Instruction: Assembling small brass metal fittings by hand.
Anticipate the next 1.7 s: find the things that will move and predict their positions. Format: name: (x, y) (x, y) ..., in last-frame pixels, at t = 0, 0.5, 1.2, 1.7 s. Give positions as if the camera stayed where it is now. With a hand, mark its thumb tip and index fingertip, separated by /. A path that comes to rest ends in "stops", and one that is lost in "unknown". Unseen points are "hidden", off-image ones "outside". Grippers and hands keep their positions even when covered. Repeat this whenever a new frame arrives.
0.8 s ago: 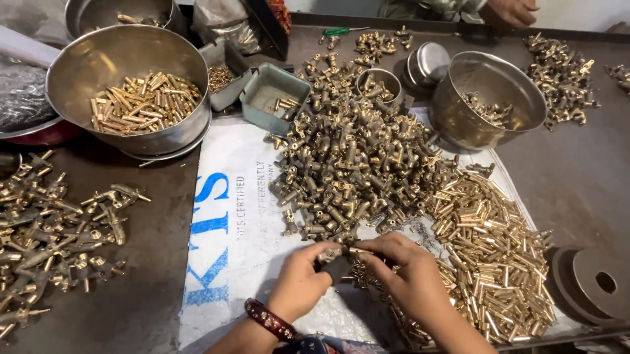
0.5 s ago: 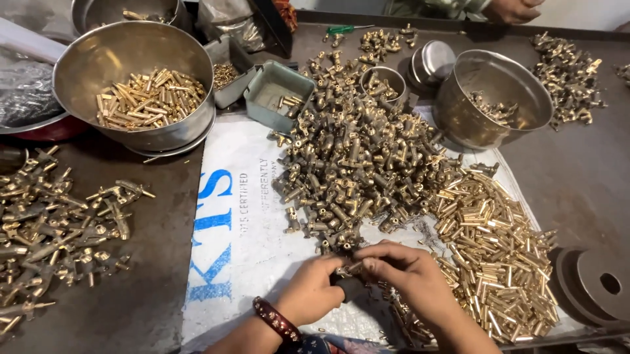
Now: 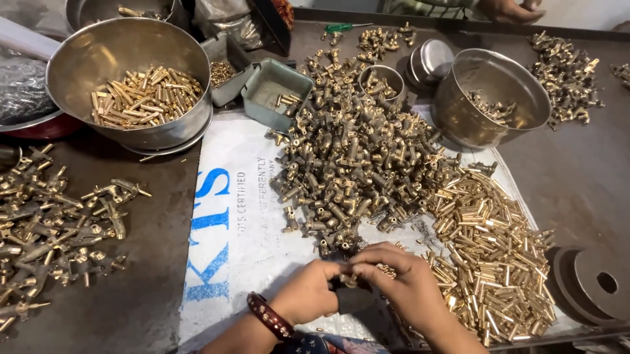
brass valve fitting: (348, 277) (314, 257) (331, 271) (338, 282)
left hand: (357, 289)/(356, 288) (318, 236)/(331, 246) (325, 247)/(339, 265) (341, 254)/(346, 278)
right hand: (360, 272)/(355, 263) (341, 294)/(342, 283) (344, 272)/(345, 259) (348, 280)/(354, 271)

